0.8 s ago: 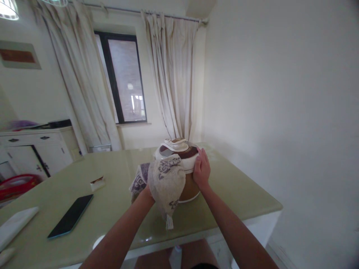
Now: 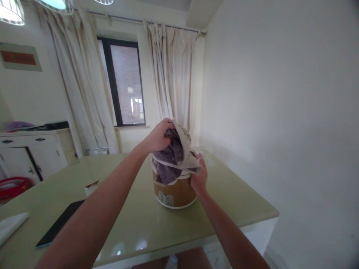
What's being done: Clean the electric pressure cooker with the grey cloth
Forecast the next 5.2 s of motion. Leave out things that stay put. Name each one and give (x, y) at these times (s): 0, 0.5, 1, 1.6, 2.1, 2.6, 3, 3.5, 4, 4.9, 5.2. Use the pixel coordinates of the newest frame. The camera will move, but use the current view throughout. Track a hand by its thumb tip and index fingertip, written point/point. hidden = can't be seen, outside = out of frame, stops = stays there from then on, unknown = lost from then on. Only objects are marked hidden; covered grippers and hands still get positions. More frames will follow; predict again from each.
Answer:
grey cloth: (175, 153) (165, 166) (192, 150) (166, 157) (154, 168) (164, 159) (188, 192) (194, 161) (199, 176) (171, 208) (187, 201)
left hand: (174, 138)/(182, 133) (187, 132)/(187, 128) (163, 133)/(166, 131) (153, 153)/(158, 149) unknown
right hand: (194, 163)/(194, 153) (177, 158)/(184, 138) (190, 160)/(194, 143) (158, 163)/(158, 157) (140, 180)/(140, 182) (168, 167)/(162, 153) (188, 201)/(187, 188) (192, 170)/(196, 159) (195, 182)/(199, 171) (169, 210)/(164, 203) (192, 207)/(188, 194)

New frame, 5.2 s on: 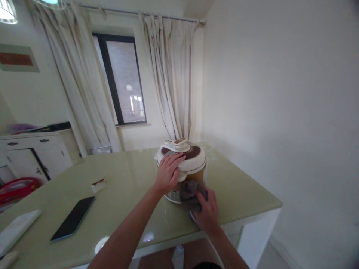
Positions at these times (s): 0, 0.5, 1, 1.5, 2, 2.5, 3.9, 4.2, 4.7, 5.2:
grey cloth: (192, 195) (192, 170) (197, 179) (203, 149) (195, 201) hidden (179, 160) (166, 150) (151, 154) (165, 159)
left hand: (178, 169)/(187, 158) (180, 168)/(185, 158) (177, 167)/(181, 158) (176, 167)/(181, 159) (175, 169)/(181, 160) (175, 169)/(181, 160) (186, 167)/(176, 138) (165, 150)/(164, 143) (153, 154)/(151, 154) (164, 161)/(165, 149)
right hand: (196, 201)/(193, 189) (191, 180)/(193, 167) (196, 185)/(197, 172) (202, 144)/(200, 145) (197, 210)/(193, 196) unknown

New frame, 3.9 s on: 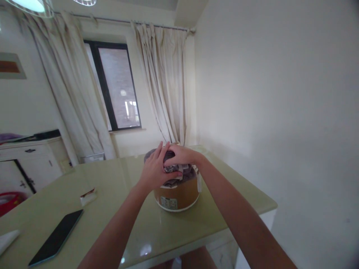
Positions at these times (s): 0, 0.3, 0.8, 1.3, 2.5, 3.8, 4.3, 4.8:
grey cloth: (171, 166) (159, 155) (144, 160) (157, 166) hidden (158, 161) (178, 185) (160, 176)
left hand: (179, 172)/(168, 143) (157, 156)/(156, 148) (146, 161)/(144, 160) (157, 167)/(157, 155) unknown
right hand: (167, 161)/(161, 153) (167, 143)/(165, 144) (164, 145)/(164, 147) (166, 141)/(164, 146) (166, 139)/(164, 146) (168, 137)/(165, 145) (167, 139)/(165, 146) (166, 139)/(164, 147)

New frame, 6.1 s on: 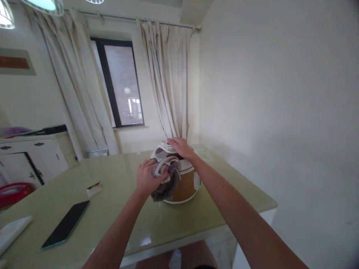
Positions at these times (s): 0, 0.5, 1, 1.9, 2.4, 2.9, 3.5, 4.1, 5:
grey cloth: (166, 178) (147, 162) (153, 154) (182, 198) (159, 194) (157, 153) (182, 167) (188, 181) (181, 202)
left hand: (166, 167)/(163, 170) (146, 157)/(147, 166) (152, 148)/(151, 154) (183, 202)/(185, 203) (161, 192)/(158, 189) (158, 147)/(153, 149) (193, 175)/(194, 172) (194, 189)/(193, 188) (184, 208)/(182, 207)
right hand: (167, 138)/(166, 144) (164, 140)/(165, 144) (165, 138)/(166, 144) (168, 137)/(167, 144) (167, 139)/(167, 143) (167, 138)/(168, 144) (170, 135)/(168, 142) (169, 138)/(168, 143) (164, 147)/(166, 141)

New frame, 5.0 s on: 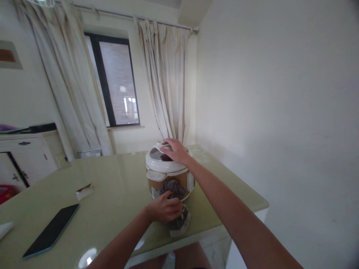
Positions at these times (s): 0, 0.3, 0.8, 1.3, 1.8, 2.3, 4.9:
grey cloth: (176, 204) (173, 212) (151, 198) (144, 169) (150, 155) (159, 162) hidden
brown and white electric pressure cooker: (170, 172) (171, 171) (173, 174) (176, 177) (173, 176) (174, 174) (171, 172)
left hand: (179, 210)/(177, 209) (174, 211)/(174, 211) (157, 202)/(156, 195) (142, 161)/(142, 162) (151, 148)/(149, 149) (159, 153)/(157, 153) unknown
right hand: (160, 148)/(161, 141) (142, 180)/(146, 170) (152, 189)/(154, 181) (198, 161)/(200, 152) (194, 160)/(194, 156) (198, 158)/(194, 154) (194, 174)/(197, 165)

